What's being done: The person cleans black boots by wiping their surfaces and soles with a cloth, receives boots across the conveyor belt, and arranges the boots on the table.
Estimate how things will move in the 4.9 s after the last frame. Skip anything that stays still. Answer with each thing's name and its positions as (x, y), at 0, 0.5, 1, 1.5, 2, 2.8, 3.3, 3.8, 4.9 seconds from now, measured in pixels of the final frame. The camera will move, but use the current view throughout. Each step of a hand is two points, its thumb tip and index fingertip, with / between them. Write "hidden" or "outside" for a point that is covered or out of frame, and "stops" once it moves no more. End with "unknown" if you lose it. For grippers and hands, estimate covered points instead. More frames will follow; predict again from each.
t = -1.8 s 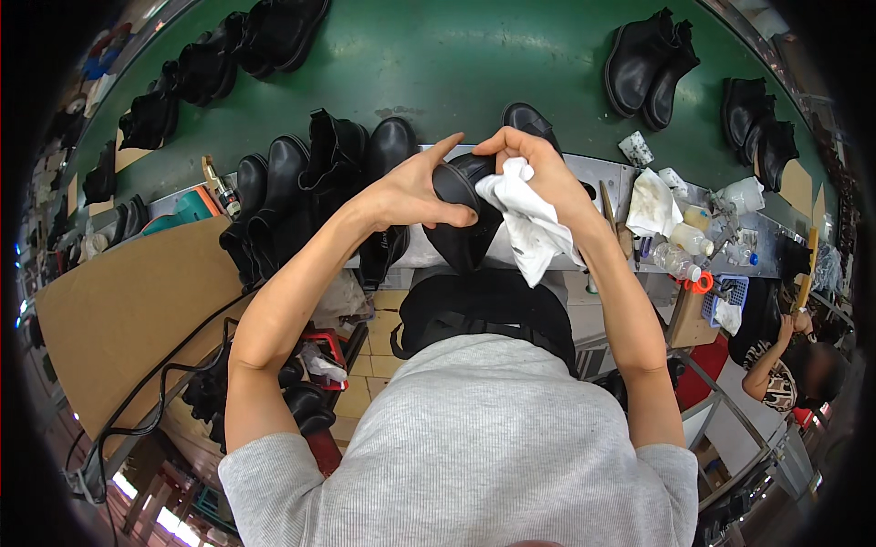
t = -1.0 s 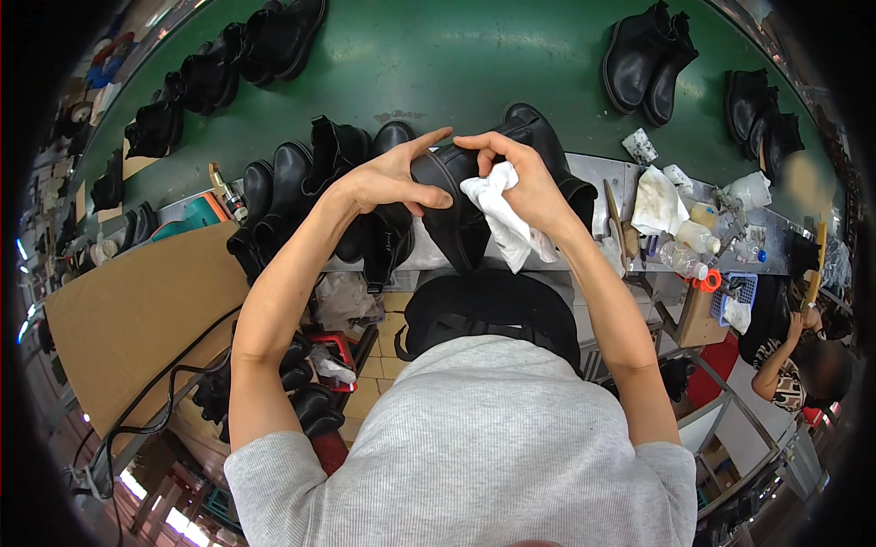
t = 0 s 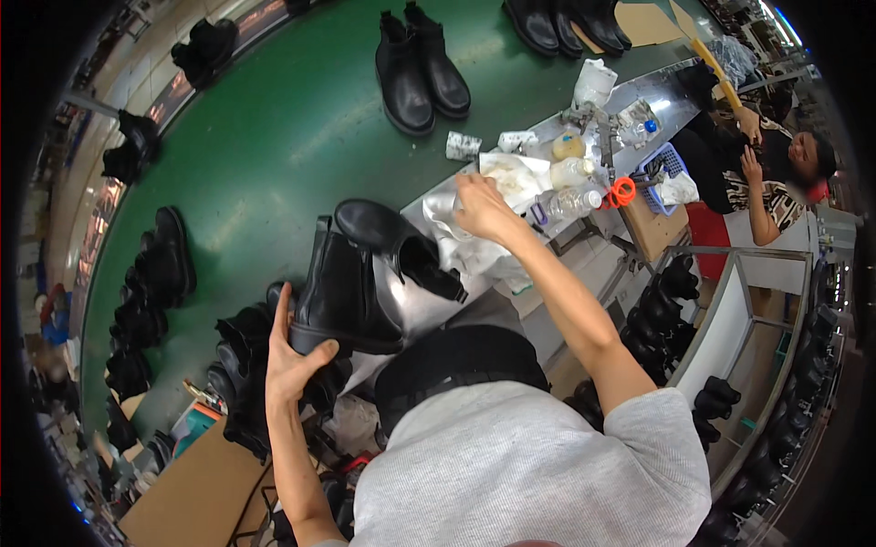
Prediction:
black ankle boot: (338, 294) (346, 291) (347, 288) (344, 288) (361, 285) (358, 304) (322, 302) (319, 269) (336, 302)
white cloth with yellowish stain: (515, 179) (501, 204) (541, 186) (552, 189) (564, 181) (413, 341) (387, 341) (339, 318) (502, 326)
bottle of cream-coloured liquid: (569, 172) (569, 172) (575, 169) (626, 136) (588, 160) (561, 170) stops
left hand: (333, 348)/(291, 287) (343, 341)/(295, 278) (341, 336)/(300, 273) (340, 335)/(300, 273) (355, 330)/(304, 267) (391, 356)/(302, 320) (342, 353)/(283, 317) (356, 333)/(253, 290) (376, 355)/(316, 339)
right hand: (469, 205)/(458, 181) (544, 197)/(529, 187) (571, 161)/(574, 159) (567, 171)/(601, 152) (584, 160)/(578, 156) (368, 327)/(379, 315) (353, 327)/(350, 312) (329, 301)/(327, 254) (472, 317)/(467, 308)

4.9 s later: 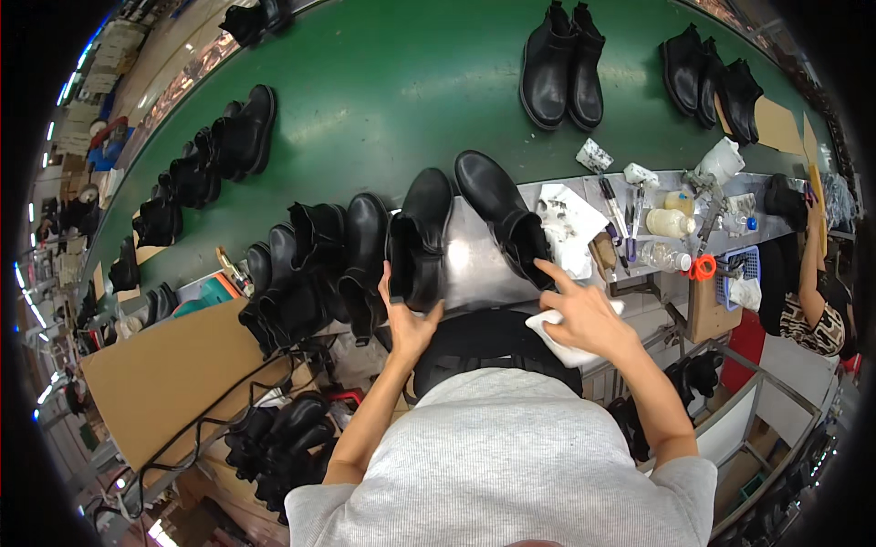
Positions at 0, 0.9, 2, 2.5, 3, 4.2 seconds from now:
black ankle boot: (504, 216) (508, 163) (476, 230) (508, 288) stops
white cloth with dark stains: (569, 226) (569, 226) (607, 311) (646, 297) (665, 324) (580, 362)
white cloth with yellowish stain: (568, 335) (638, 240) (622, 211) stops
clear plastic bottle: (664, 257) (664, 257) (664, 257) (667, 263) (714, 291) (672, 258)
left hand: (438, 306)/(391, 263) (534, 228)/(456, 173) (446, 242)/(446, 199) (516, 263)/(526, 246) (521, 280)/(533, 258) (534, 283)/(543, 268)
right hand: (551, 314)/(551, 304) (653, 198)/(617, 189) (641, 335)/(635, 322) (675, 260)/(675, 246) (665, 320)/(690, 301) (547, 323)/(556, 318)

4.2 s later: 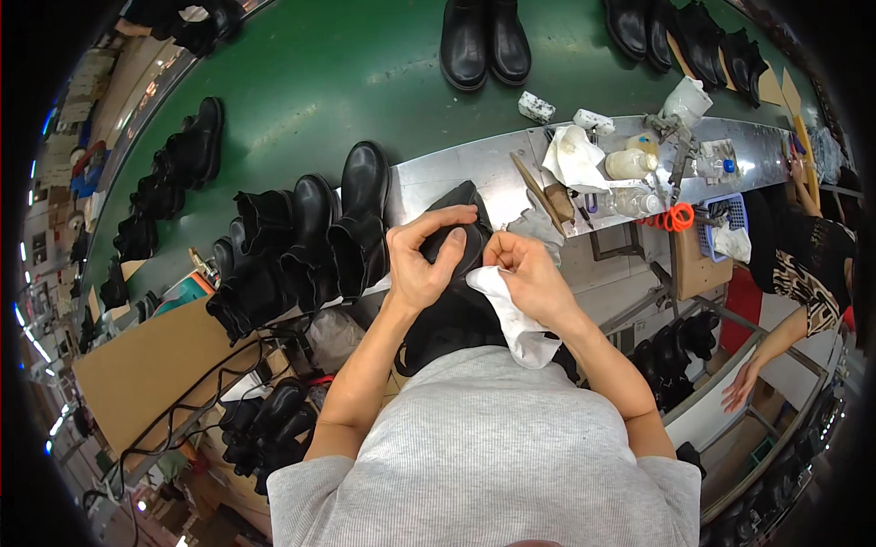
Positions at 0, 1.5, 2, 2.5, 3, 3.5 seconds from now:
left hand: (456, 233)/(466, 218) (457, 248)/(467, 230) (457, 250)/(467, 232) (451, 249)/(461, 231) (441, 255)/(451, 234) (439, 255)/(449, 234)
right hand: (482, 278)/(491, 272) (482, 283)/(492, 279) (484, 276)/(495, 273) (485, 271)/(490, 262) (479, 254)/(477, 256) (468, 275)/(468, 256)

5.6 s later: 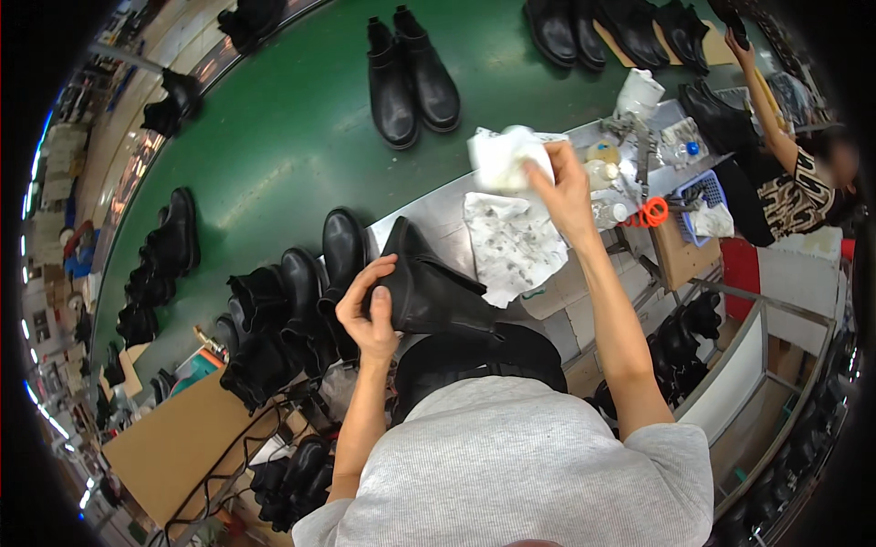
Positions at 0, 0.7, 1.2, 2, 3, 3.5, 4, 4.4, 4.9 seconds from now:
black ankle boot: (344, 267) (344, 267) (344, 267) (344, 267) (344, 267) (344, 267) (344, 267) (343, 292) (355, 279)
black ankle boot: (431, 287) (428, 291) (426, 297) (402, 289) (399, 286) (397, 290) (427, 305) (437, 302) (436, 278)
white cloth with yellowish stain: (509, 157) (569, 201) (553, 227) (469, 347) (479, 338) (475, 328) (522, 264) (542, 183) (542, 183)
left hand: (383, 289)/(388, 270) (379, 289)/(388, 269) (381, 297)/(388, 275) (381, 298)/(388, 276) (386, 304)/(391, 283) (384, 310)/(388, 289) (388, 330)/(385, 323) (351, 246)/(340, 255) (359, 241)/(320, 216)
right hand: (529, 178)/(529, 168) (600, 171)/(598, 167) (581, 205)/(588, 180) (434, 321)/(419, 300) (429, 321)/(415, 289) (428, 316)/(414, 295) (506, 205)/(494, 202) (389, 258)/(414, 274) (405, 233)/(413, 245)

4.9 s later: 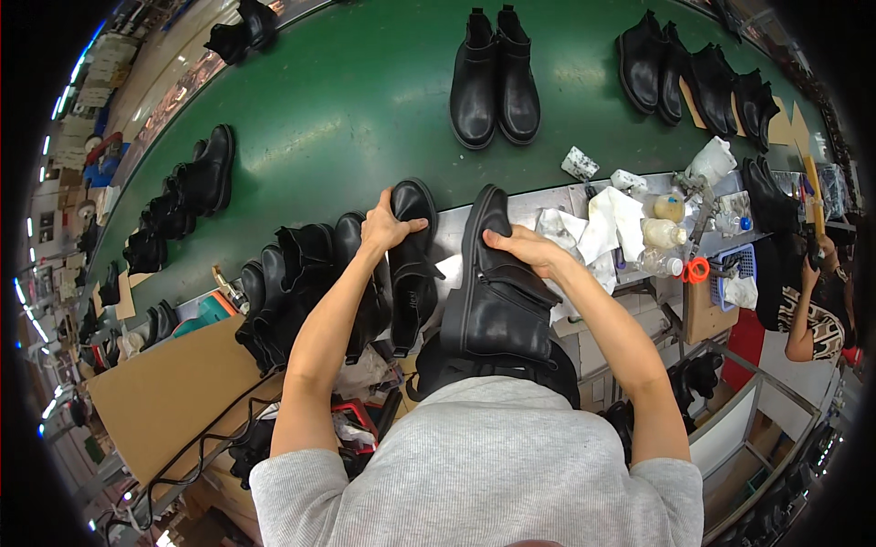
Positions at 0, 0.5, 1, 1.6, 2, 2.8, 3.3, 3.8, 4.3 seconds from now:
black ankle boot: (412, 264) (426, 297) (418, 257) (427, 190) (362, 139) (246, 152) stops
black ankle boot: (495, 284) (562, 261) (494, 250) (485, 179) (425, 121) (281, 132) stops
black ankle boot: (474, 85) (474, 85) (474, 85) (474, 85) (474, 85) (475, 96) (479, 221) (497, 223) (406, 207)
black ankle boot: (516, 81) (516, 81) (516, 81) (516, 81) (516, 81) (523, 101) (424, 212) (460, 247) (459, 234)
left hand: (424, 227)/(386, 190) (367, 239)/(421, 161) (411, 199)/(383, 204) (400, 198)/(421, 214) (327, 145)/(358, 163) (225, 175)/(233, 186) (373, 209)/(383, 213) (378, 237)/(420, 240) (401, 223)/(450, 223)
right hand: (482, 234)/(480, 246) (601, 234)/(548, 210) (486, 207)/(509, 209) (516, 162)/(475, 184) (442, 105)/(412, 134) (469, 86)/(493, 72) (486, 235)/(489, 230) (522, 230)/(493, 242) (553, 201)/(507, 215)

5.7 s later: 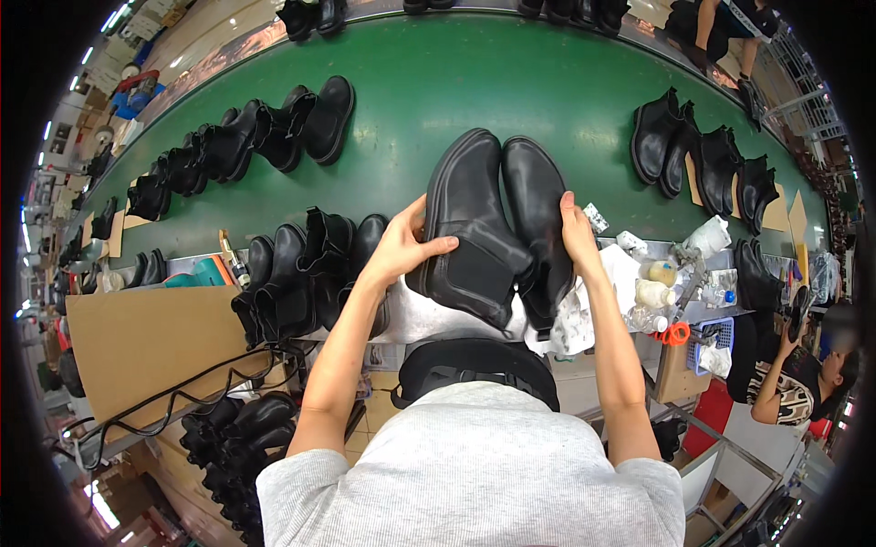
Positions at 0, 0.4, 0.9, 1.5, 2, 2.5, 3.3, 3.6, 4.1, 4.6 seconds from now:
black ankle boot: (539, 230) (513, 165) (533, 183) (503, 266) stops
black ankle boot: (469, 230) (461, 166) (478, 172) (447, 174) (460, 155) (466, 158) (435, 300) (438, 339) (425, 328) (423, 329)
white cloth with dark stains: (576, 315) (576, 315) (576, 315) (576, 315) (550, 312) (585, 346) (595, 369) (622, 348) (500, 379) (493, 391)
clear plastic bottle: (646, 320) (646, 320) (646, 320) (646, 320) (646, 320) (646, 320) (648, 338) (651, 317) (623, 321) (623, 321)
left hand: (458, 245)/(443, 200) (424, 180)/(441, 201) (438, 185)/(447, 203) (405, 181)/(437, 186) (421, 168)/(433, 183) (415, 157)/(441, 167) (398, 264)/(406, 253) (424, 294)/(421, 287) (437, 303)/(431, 295) (434, 311)/(429, 302)
right hand: (567, 195)/(563, 209) (548, 173)/(527, 188) (561, 198)/(524, 201) (600, 263)/(621, 259) (563, 297)/(564, 291) (613, 382)/(607, 380) (609, 367)/(626, 340) (655, 309)/(663, 293) (459, 354)/(460, 346) (458, 361)/(462, 358)

